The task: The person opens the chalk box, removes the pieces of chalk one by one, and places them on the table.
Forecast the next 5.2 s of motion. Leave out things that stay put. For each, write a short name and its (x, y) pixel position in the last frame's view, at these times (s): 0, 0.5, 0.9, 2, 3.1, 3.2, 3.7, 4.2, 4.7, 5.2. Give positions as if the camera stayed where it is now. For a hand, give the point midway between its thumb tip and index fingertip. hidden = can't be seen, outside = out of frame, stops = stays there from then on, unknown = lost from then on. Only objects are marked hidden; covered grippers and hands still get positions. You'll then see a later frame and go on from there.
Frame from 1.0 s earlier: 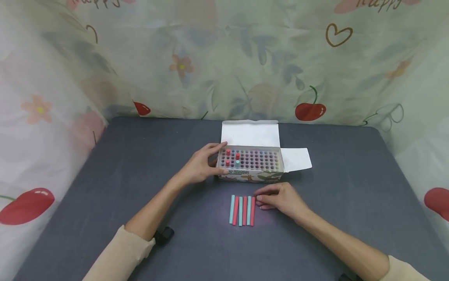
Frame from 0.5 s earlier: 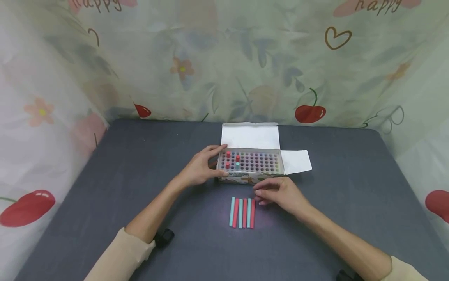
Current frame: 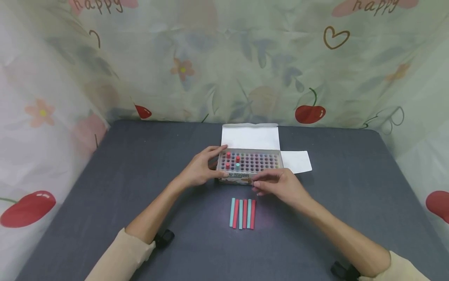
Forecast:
right hand: (253, 182) (252, 172) (251, 163) (244, 155) (238, 159) (237, 159) (237, 157) (238, 155) (239, 153) (241, 149)

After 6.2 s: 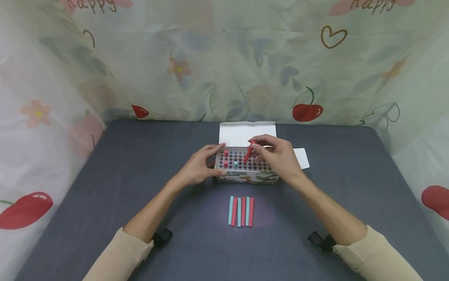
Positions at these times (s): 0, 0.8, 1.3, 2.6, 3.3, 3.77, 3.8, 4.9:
red chalk stick: (249, 152) (259, 169) (265, 184) (258, 211) (255, 212) stops
right hand: (250, 146) (260, 157) (264, 171) (257, 195) (256, 196) (256, 191) (256, 191) (246, 163)

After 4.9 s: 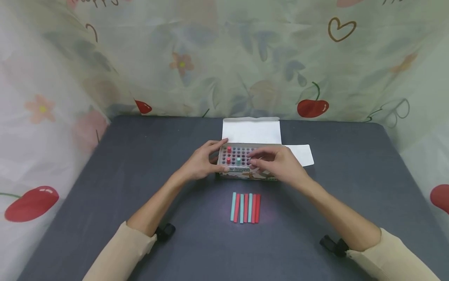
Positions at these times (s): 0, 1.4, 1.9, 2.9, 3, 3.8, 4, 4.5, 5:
light blue chalk stick: (239, 160) (239, 161) (239, 159) (247, 151) (249, 151) (259, 166) (261, 168) (264, 185) (266, 197)
right hand: (249, 160) (237, 160) (237, 159) (248, 144) (249, 144) (258, 154) (259, 157) (263, 171) (265, 184)

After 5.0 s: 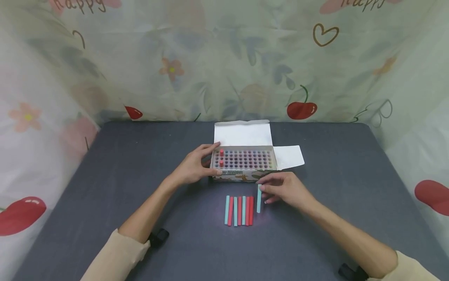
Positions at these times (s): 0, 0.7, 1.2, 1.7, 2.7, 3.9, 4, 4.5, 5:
light blue chalk stick: (259, 198) (256, 209) stops
right hand: (258, 185) (256, 194) (255, 194) (255, 192) (242, 167) (225, 160) (224, 161) (221, 164) (221, 164)

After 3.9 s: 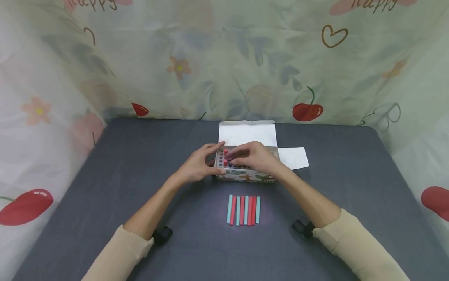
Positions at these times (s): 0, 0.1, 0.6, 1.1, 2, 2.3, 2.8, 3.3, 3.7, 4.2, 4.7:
red chalk stick: (225, 162) (225, 162) (225, 163) (225, 162) (227, 157) (230, 154) (242, 159) (254, 173) (262, 185) (265, 197) (264, 205)
right hand: (229, 159) (228, 160) (225, 163) (225, 163) (227, 155) (231, 150) (242, 154) (252, 162) (259, 174) (263, 185) (262, 190)

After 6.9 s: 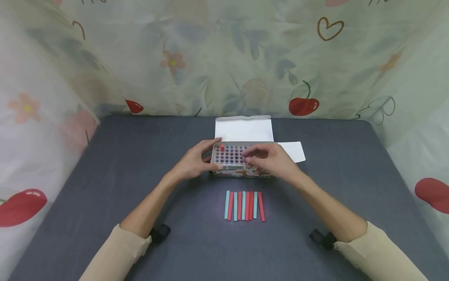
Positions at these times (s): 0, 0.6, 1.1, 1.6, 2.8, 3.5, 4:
red chalk stick: (222, 148) (222, 148) (222, 148) (223, 148) (224, 145) (226, 140) (237, 145)
right hand: (244, 158) (233, 148) (227, 148) (224, 147) (222, 146) (225, 135) (235, 137)

